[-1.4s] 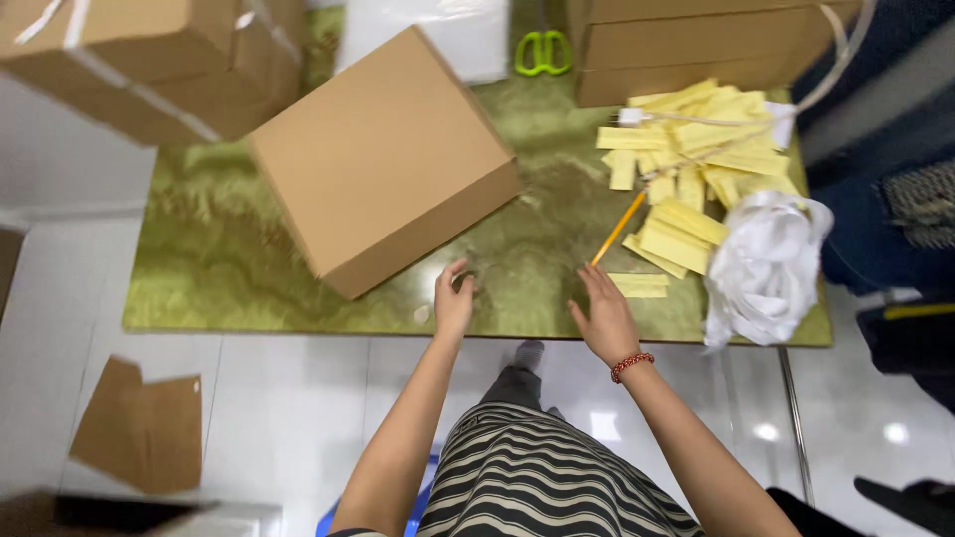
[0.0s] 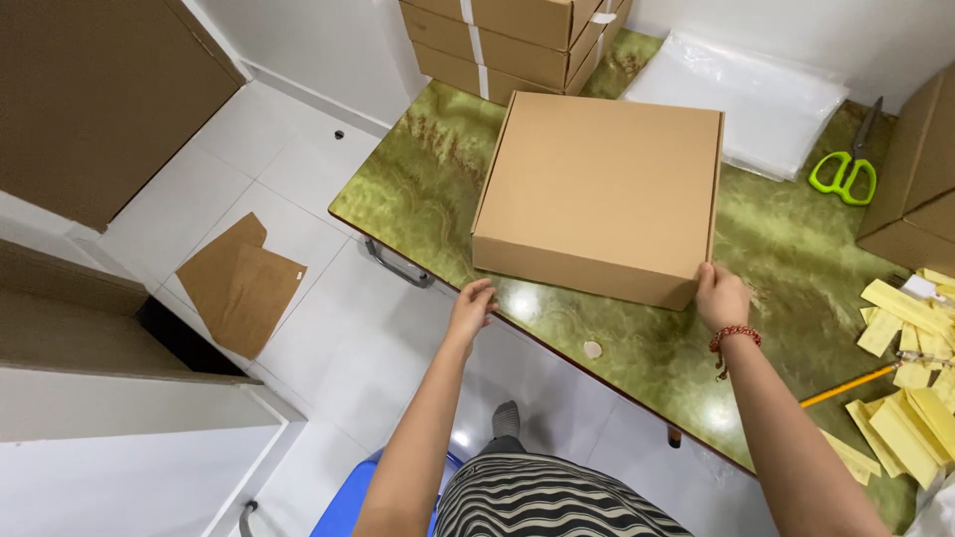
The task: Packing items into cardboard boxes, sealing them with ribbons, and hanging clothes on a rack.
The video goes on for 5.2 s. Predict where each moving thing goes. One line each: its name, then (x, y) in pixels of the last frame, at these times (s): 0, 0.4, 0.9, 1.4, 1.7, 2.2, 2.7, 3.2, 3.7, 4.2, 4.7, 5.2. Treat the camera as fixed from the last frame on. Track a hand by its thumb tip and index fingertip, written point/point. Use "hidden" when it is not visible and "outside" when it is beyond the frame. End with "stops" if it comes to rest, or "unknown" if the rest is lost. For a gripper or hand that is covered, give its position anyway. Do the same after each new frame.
cardboard box with hinged lid: (600, 194) (543, 217) (538, 227) (542, 215) (541, 207) (514, 162) stops
clear plastic zip bag: hidden hidden hidden hidden (516, 215) (516, 215) (516, 215) (509, 213) (508, 191) (505, 163) (513, 238) (527, 353)
lavender shorts: hidden hidden hidden hidden hidden (499, 174) (499, 174) (499, 174) (499, 174) (507, 176) (507, 240) (517, 248)
left hand: (490, 289)/(490, 283) (456, 290)/(461, 307) (452, 304)/(458, 319) (430, 250)/(439, 243) (442, 150)/(451, 152) (509, 93)/(485, 65) (480, 225)/(458, 180) (442, 270)/(447, 215) (431, 224)/(400, 171) (404, 166)/(382, 138) (406, 215)/(396, 187) (429, 332)/(368, 297)
right hand: (702, 264)/(697, 270) (647, 283)/(649, 279) (658, 275)/(643, 288) (623, 258)/(631, 259) (627, 270)/(637, 259) (621, 261)/(629, 248) (623, 256)/(616, 214) (607, 257)/(614, 232) (610, 210)/(617, 208) (614, 126)/(618, 130) (643, 217)/(651, 184) (652, 367)/(654, 333)

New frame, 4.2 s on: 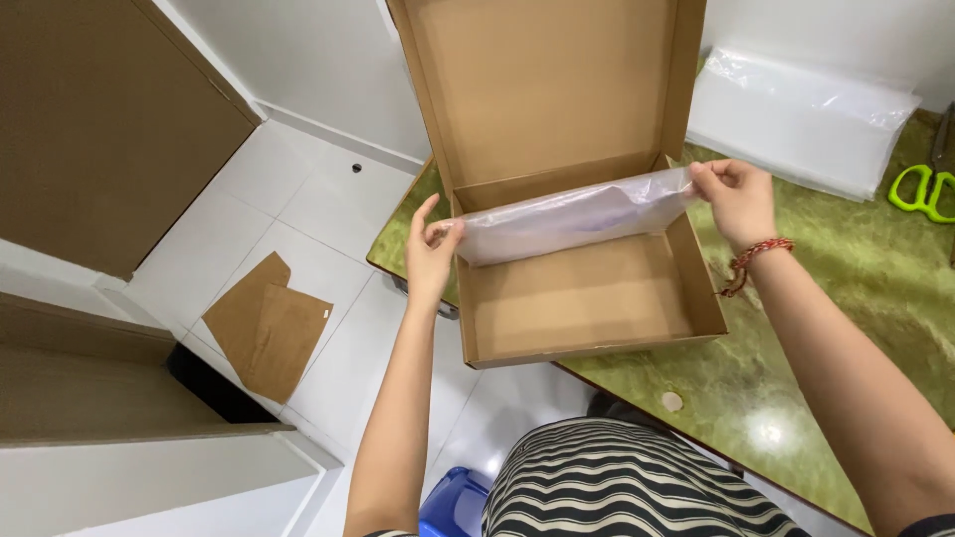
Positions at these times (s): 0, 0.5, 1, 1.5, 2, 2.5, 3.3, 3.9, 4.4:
clear plastic zip bag: (575, 216) (609, 311) (633, 442) (636, 452) (643, 461) (647, 461) (641, 474) (653, 488) (709, 527)
lavender shorts: (567, 224) (574, 299) (598, 333) stops
left hand: (461, 224)/(434, 195) (476, 285)/(458, 252) (515, 419)/(437, 375) (535, 535)/outside outside outside outside outside outside
right hand: (687, 166)/(691, 169) (756, 278)/(753, 236) (774, 445)/(763, 399) (787, 484)/(790, 489) outside outside (804, 515)/outside (826, 521)/outside (884, 535)/outside

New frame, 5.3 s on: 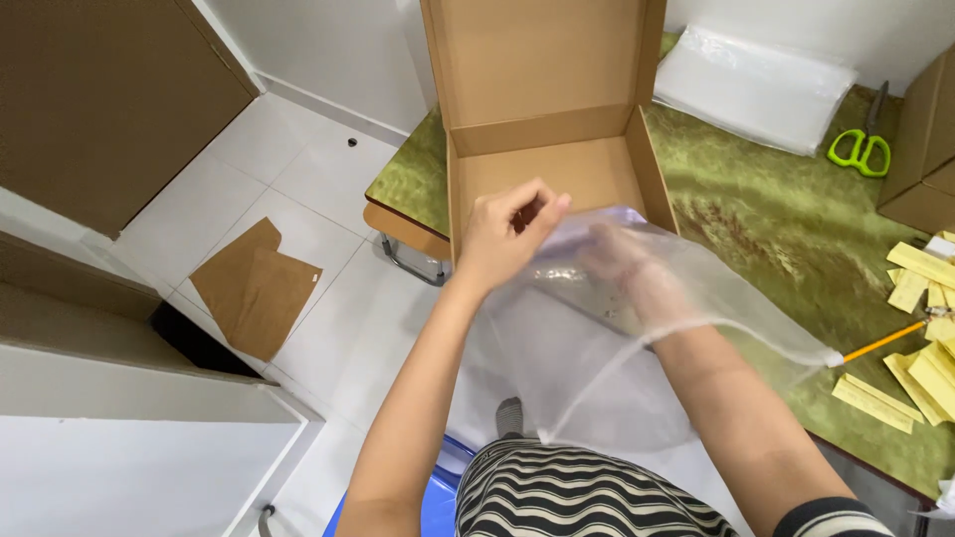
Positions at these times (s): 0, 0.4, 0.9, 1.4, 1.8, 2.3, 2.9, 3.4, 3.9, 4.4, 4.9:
clear plastic zip bag: (634, 328) (639, 346) (636, 324) (654, 260) (652, 211) (596, 187) (592, 195) (540, 164) (541, 196) (524, 248) (500, 222)
lavender shorts: (582, 231) (550, 217) (529, 132) (542, 56) outside outside (493, 45) (581, 90) (646, 113) (646, 105) (589, 83)
left hand: (567, 198)/(551, 223) (508, 219)/(500, 212) (498, 200)/(473, 179) (475, 117)/(484, 134) (463, 94)/(469, 100) (397, 142)/(402, 141) (461, 39)/(471, 37) (372, 68)/(378, 78) (381, 122)/(385, 127) (402, 156)/(374, 140) (518, 212)/(523, 199)
right hand: (576, 245)/(583, 232) (593, 229)/(584, 226) (568, 176)/(567, 203) (600, 126)/(598, 129) (596, 99)/(604, 100) (605, 121)/(615, 131) (589, 187)/(582, 184) (651, 161)/(639, 166) (698, 164)/(708, 161) (700, 163)/(709, 165) (649, 195)/(661, 192)

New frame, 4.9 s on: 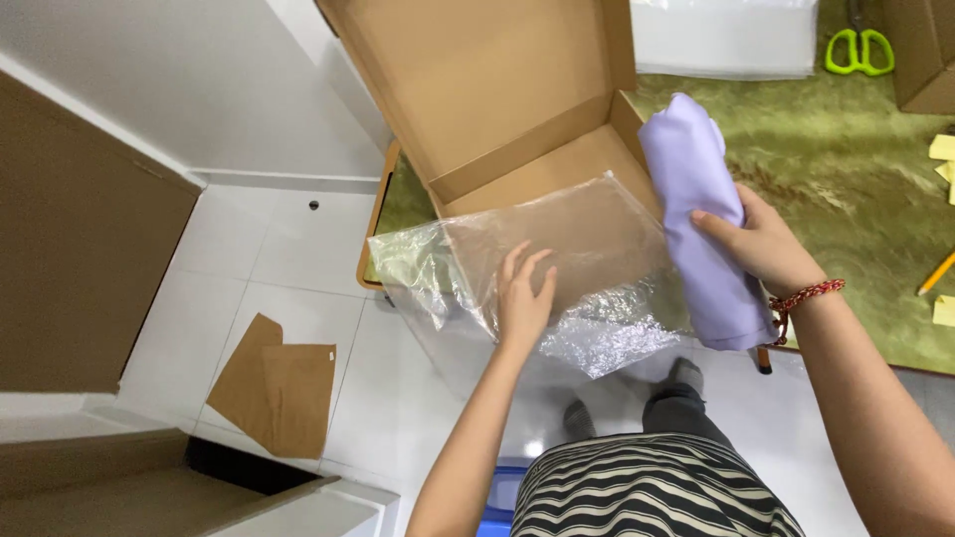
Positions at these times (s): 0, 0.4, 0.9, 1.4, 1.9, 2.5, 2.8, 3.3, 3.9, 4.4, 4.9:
lavender shorts: (706, 224) (810, 283) outside outside outside outside outside outside outside hidden hidden
left hand: (551, 270)/(551, 254) (823, 306)/(797, 245) outside outside outside outside outside outside outside unknown
right hand: (695, 216)/(700, 203) (836, 266)/(827, 242) outside outside outside outside outside outside unknown

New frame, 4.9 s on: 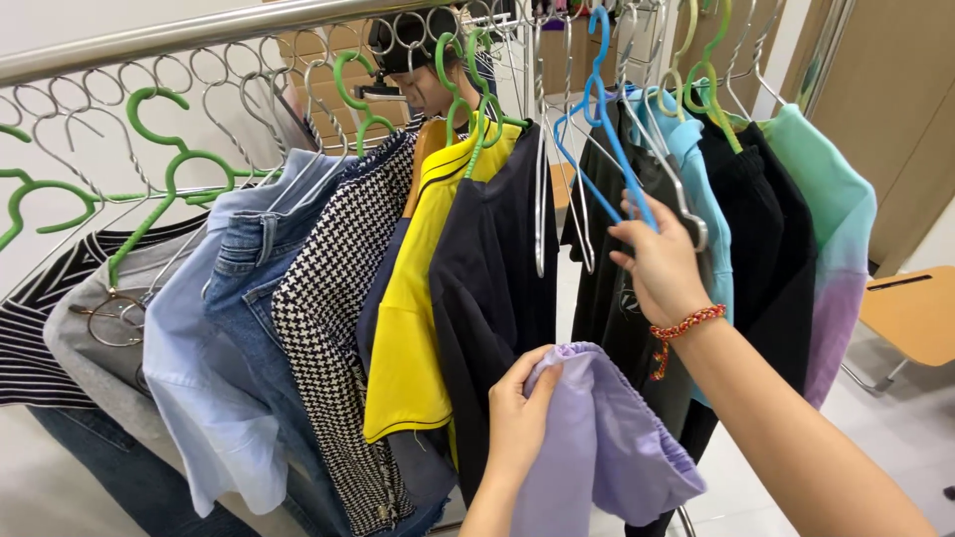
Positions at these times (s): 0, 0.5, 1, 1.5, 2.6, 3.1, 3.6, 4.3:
lavender shorts: (604, 436) (606, 451) (650, 505) (684, 513) outside outside outside outside
blue plastic hanger: (604, 142) (647, 146) (696, 304) (749, 401) (761, 492) (880, 469) (834, 466) (812, 513)
left hand: (555, 367)/(561, 350) (570, 379)/(573, 366) (625, 409)/(633, 396) (666, 407)/(666, 391) (693, 465)/(695, 459) (660, 454)/(669, 444) (685, 455)/(693, 445) (657, 452)/(655, 440)
right hand: (618, 228)/(623, 193) (687, 223)/(677, 196) (782, 432)/(758, 400) outside/(838, 522) (855, 536)/(789, 504) outside (927, 532)/outside outside

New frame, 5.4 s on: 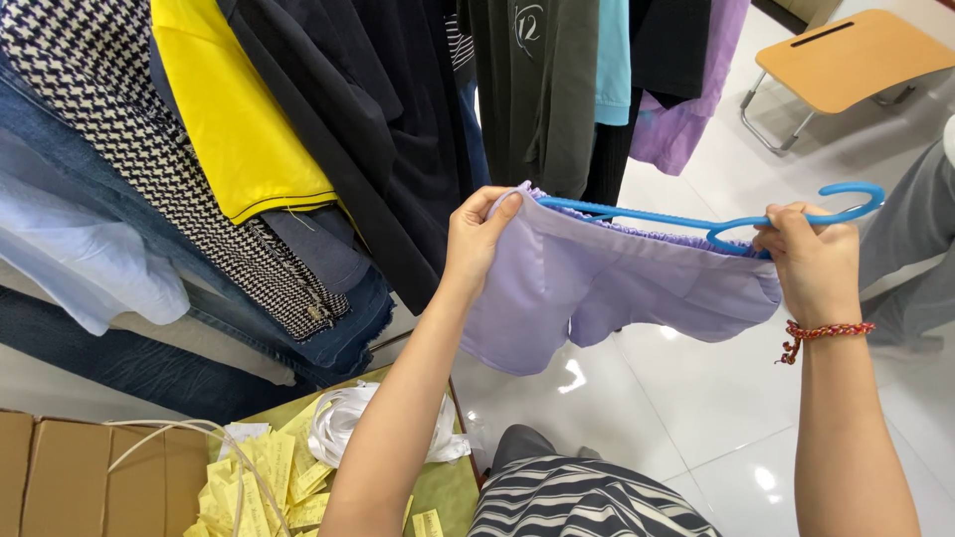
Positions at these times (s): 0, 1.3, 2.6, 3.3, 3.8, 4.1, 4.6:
lavender shorts: (604, 280) (624, 287) (647, 308) (628, 287) (567, 198) (538, 113) outside
blue plastic hanger: (686, 231) (697, 241) (648, 257) (568, 171) (516, 49) outside outside
left hand: (518, 197)/(521, 195) (513, 210)/(517, 207) (568, 263)/(566, 239) (501, 176)/(507, 158) (494, 74)/(497, 21) (443, 28)/outside (442, 18)/outside
right hand: (772, 207)/(781, 238) (782, 216)/(791, 250) (655, 215)/(665, 231) (736, 293)/(701, 264) (656, 229)/(611, 169) (576, 63)/(552, 20) outside

